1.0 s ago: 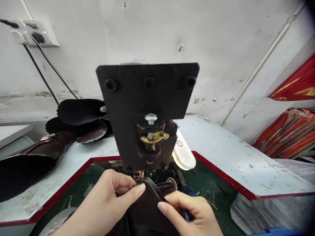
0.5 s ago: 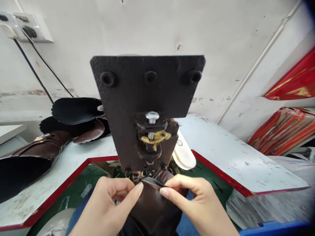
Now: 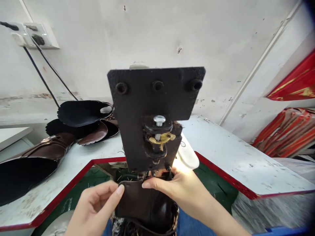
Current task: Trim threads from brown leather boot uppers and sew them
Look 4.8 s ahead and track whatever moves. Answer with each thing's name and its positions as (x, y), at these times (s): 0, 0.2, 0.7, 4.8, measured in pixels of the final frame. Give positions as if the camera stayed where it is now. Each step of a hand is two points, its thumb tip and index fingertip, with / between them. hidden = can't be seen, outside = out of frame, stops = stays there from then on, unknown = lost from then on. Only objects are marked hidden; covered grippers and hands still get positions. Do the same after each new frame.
brown leather boot upper: (145, 206) (153, 213) (142, 209) (150, 231)
right hand: (146, 180)/(151, 179) (148, 180)/(150, 178) (155, 183)/(164, 189) (142, 188)/(151, 196)

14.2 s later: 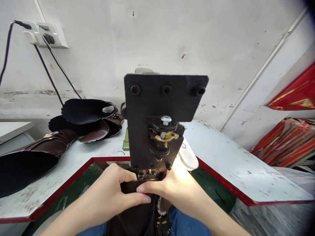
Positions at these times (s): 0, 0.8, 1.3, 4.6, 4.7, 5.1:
brown leather boot upper: (135, 213) (120, 228) outside hidden hidden hidden
left hand: (142, 197)/(135, 191) (117, 202)/(105, 227) outside unknown
right hand: (139, 186)/(140, 170) (138, 203)/(154, 207) (168, 228)/(161, 221) unknown

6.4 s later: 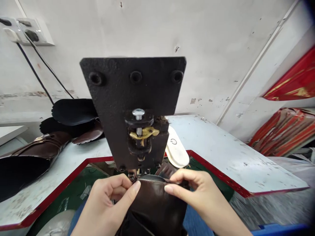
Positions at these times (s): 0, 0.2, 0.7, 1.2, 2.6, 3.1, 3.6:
brown leather boot upper: (155, 208) (158, 203) (138, 212) (137, 210) (151, 203) (130, 208) (122, 222)
left hand: (141, 180)/(133, 203) (135, 182)/(124, 203) (123, 188)/(118, 188) (128, 184)/(124, 201) unknown
right hand: (163, 186)/(167, 190) (159, 177)/(163, 178) (128, 184)/(131, 166) (160, 189)/(165, 188) (149, 174)/(151, 170) (155, 178)/(155, 175) (130, 186)/(129, 168)

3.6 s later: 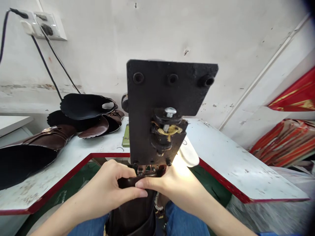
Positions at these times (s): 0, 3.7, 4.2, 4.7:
right hand: (140, 181)/(139, 165) outside unknown

